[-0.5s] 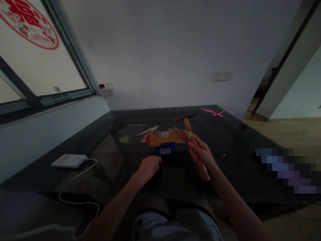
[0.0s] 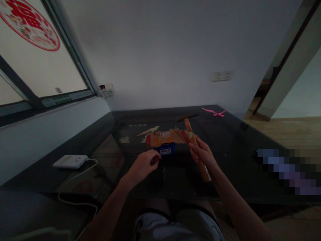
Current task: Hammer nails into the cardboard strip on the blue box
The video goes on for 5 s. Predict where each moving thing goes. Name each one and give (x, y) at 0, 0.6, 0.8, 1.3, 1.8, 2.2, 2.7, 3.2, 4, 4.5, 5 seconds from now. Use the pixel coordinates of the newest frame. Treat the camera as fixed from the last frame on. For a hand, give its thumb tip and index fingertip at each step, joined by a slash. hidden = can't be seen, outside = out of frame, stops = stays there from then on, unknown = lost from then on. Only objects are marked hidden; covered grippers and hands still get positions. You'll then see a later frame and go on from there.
wooden-handled hammer: (193, 139) (193, 139) (191, 140) (189, 140) (181, 131) (180, 130) (180, 136) (180, 137) (188, 140) (192, 139) (193, 139)
small metal nail: (160, 159) (163, 129) (162, 131) stops
left hand: (156, 161)/(160, 160) (163, 128)/(162, 128) (162, 131)/(162, 131) (162, 133)/(162, 132) (162, 133)/(162, 132) (162, 133)/(163, 132) (162, 134)/(163, 133) (162, 134)/(162, 133) (160, 130)/(160, 124) (164, 166)/(158, 171) (165, 161)/(162, 164)
right hand: (189, 144)/(187, 136) (188, 144)/(187, 138) (187, 145)/(185, 138) (185, 147)/(183, 138) (180, 141)/(176, 132) (180, 142)/(175, 134) (181, 146)/(175, 137) (181, 147)/(174, 138) (186, 146)/(184, 137) (190, 145)/(187, 136) (190, 145)/(187, 137)

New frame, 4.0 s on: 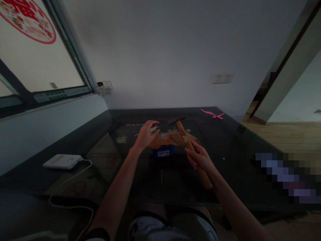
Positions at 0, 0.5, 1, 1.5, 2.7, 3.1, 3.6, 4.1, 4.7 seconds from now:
wooden-handled hammer: (188, 142) (192, 141) (192, 141) (192, 142) (190, 142) (187, 134) (184, 135) (181, 133) (181, 138)
small metal nail: (163, 175) (162, 173) (161, 171) (160, 138) (163, 132) (163, 133) stops
left hand: (158, 131)/(159, 125) (162, 168)/(155, 173) (162, 163)/(160, 166) (161, 138)/(159, 139) (163, 131)/(163, 131) (163, 133)/(163, 132) stops
right hand: (186, 148)/(183, 138) (189, 147)/(186, 138) (189, 148)/(186, 138) (189, 148)/(186, 139) (187, 149)/(184, 140) (186, 144)/(183, 133) (185, 146)/(177, 136) (184, 147)/(175, 136) (184, 149)/(175, 138)

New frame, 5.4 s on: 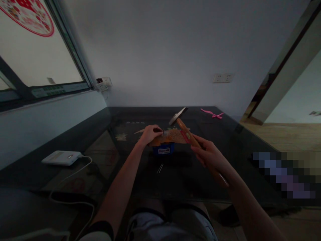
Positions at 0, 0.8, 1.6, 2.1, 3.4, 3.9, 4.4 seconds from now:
wooden-handled hammer: (191, 139) (197, 143) (198, 144) (198, 144) (199, 145) (198, 146) (196, 140)
small metal nail: (159, 168) (159, 168) (159, 168) (159, 168) (165, 127) (166, 131) (166, 131)
left hand: (162, 133)/(162, 132) (163, 132)/(162, 132) (163, 133)/(163, 129) (161, 164)/(160, 164) (166, 125)/(165, 125) (166, 130)/(165, 129) (166, 130)/(165, 130)
right hand: (191, 148)/(188, 135) (196, 151)/(195, 141) (196, 153)/(195, 143) (197, 153)/(196, 142) (197, 153)/(196, 143) (196, 153)/(195, 144) (194, 148)/(193, 137)

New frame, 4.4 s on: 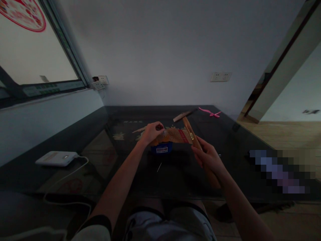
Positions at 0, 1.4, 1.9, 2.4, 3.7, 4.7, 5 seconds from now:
wooden-handled hammer: (194, 139) (186, 133) (184, 134) (184, 137) (197, 143) stops
small metal nail: (160, 167) (160, 167) (160, 167) (160, 167) hidden (161, 143) (164, 129)
left hand: (164, 130)/(163, 129) (164, 132)/(163, 130) (164, 132)/(163, 131) (164, 132)/(163, 131) (153, 164)/(156, 164) (160, 143)/(157, 143) (163, 128)/(161, 129)
right hand: (192, 147)/(191, 136) (185, 143)/(179, 132) (185, 145)/(177, 134) (185, 146)/(178, 135) (196, 151)/(193, 140) stops

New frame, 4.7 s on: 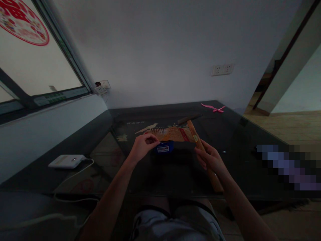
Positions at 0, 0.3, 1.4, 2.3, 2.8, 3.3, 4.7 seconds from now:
wooden-handled hammer: (197, 141) (197, 142) (195, 137) (185, 133) (185, 133) (186, 130) (195, 133)
small metal nail: (160, 143) (163, 128) (166, 129) stops
left hand: (159, 142)/(157, 142) (162, 127)/(161, 128) (167, 128)/(166, 126) (168, 128)/(165, 128) (168, 128)/(165, 128) (168, 129)/(165, 129) (153, 132)/(151, 122)
right hand: (195, 149)/(193, 139) (195, 149)/(193, 138) (194, 144)/(193, 132) (185, 141)/(178, 132) (187, 142)/(179, 131) (187, 141)/(181, 129) (194, 143)/(192, 132)

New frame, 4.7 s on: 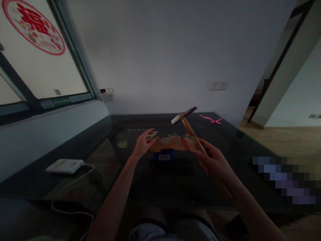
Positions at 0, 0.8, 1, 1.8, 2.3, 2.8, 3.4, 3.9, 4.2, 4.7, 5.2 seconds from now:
wooden-handled hammer: (197, 143) (251, 188) (262, 185) (234, 172) (216, 159) (207, 153) stops
blue box topped with cardboard strip: (164, 151) (164, 151) (166, 151) (193, 140) (198, 138) stops
left hand: (155, 140)/(154, 130) (156, 158)/(154, 151) (159, 156)/(156, 149) (188, 146)/(183, 140) (184, 145)/(185, 141) (184, 151)/(185, 144) (185, 153)/(188, 149) (186, 153)/(189, 150) (185, 151)/(188, 147) (190, 144)/(189, 141) (174, 144)/(176, 143)
right hand: (196, 152)/(193, 141) (241, 189)/(239, 175) (250, 183)/(249, 177) (229, 172)/(227, 168) (210, 160)/(210, 157) (201, 154)/(201, 152) (201, 155)/(200, 153) (201, 154)/(200, 153) (202, 152)/(201, 151) (207, 145)/(205, 140) (213, 149)/(211, 144)

